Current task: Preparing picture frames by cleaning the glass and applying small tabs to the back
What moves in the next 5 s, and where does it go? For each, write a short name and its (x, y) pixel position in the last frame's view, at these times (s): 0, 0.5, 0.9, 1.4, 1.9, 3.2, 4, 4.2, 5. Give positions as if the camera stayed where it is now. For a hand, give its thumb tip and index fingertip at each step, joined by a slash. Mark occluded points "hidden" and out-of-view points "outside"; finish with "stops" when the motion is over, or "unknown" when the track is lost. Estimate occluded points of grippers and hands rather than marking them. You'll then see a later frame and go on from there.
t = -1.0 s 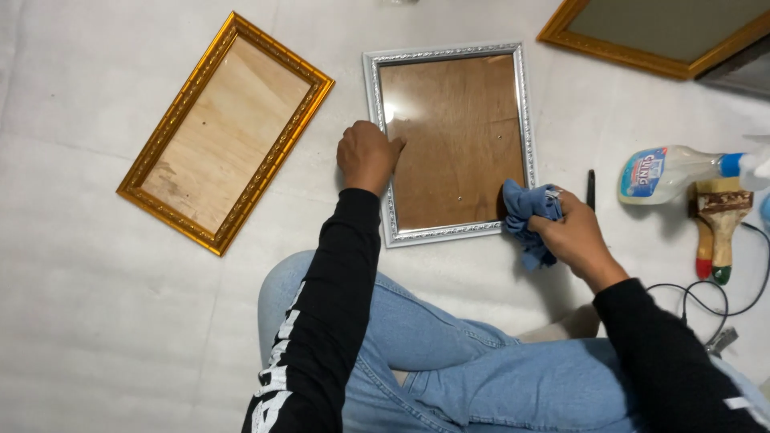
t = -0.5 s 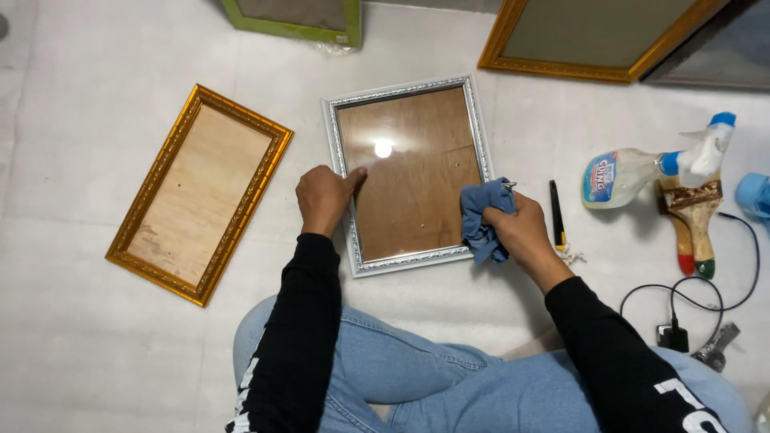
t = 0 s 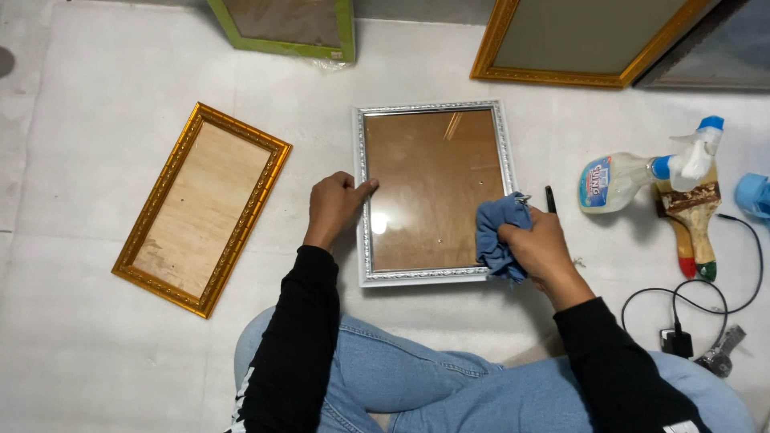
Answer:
silver picture frame: (434, 192) (448, 205) (441, 196) (443, 198) (451, 205) (426, 197) (427, 194) (433, 194) (436, 193)
blue cleaning cloth: (502, 235) (514, 229) (404, 248) (401, 160) (455, 251) (500, 255) (480, 207) (469, 235) (435, 204)
left hand: (376, 187)/(357, 199) (388, 212)/(367, 167) (382, 215)/(369, 166) (384, 213)/(373, 164) (437, 221)/(423, 180) (500, 270)/(483, 249) (479, 213)/(464, 199) (471, 246)/(457, 226) (433, 210)/(422, 195)
right hand: (496, 235)/(500, 235) (510, 248)/(525, 212) (406, 275)/(393, 240) (403, 190)/(392, 156) (461, 304)/(453, 258) (422, 341)/(429, 294) (416, 336)/(424, 291) (429, 339)/(437, 293) (421, 327)/(425, 268)

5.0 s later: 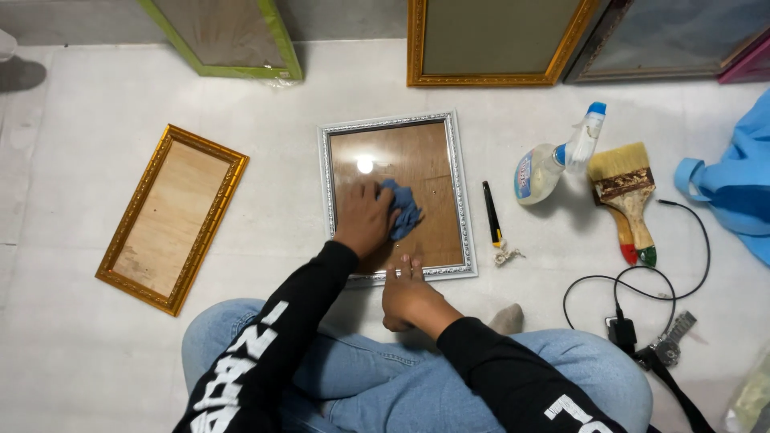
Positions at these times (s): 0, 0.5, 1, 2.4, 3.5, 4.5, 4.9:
silver picture frame: (397, 197) (395, 198) (402, 198) (401, 204) (406, 211) stops
blue cleaning cloth: (398, 208) (381, 215) (374, 148) (342, 147) (353, 255) (363, 282) (392, 275)
left hand: (397, 214)/(385, 200) (379, 223)/(367, 204) (376, 160)/(360, 142) (349, 162)/(324, 133) (357, 285)/(346, 245) (352, 233)/(323, 199) (369, 246)/(326, 200)
right hand: (384, 323)/(392, 268) (389, 324)/(393, 270) (390, 320)/(397, 268) (393, 324)/(397, 272) (404, 319)/(401, 273) (385, 307)/(360, 276) (396, 319)/(389, 267)

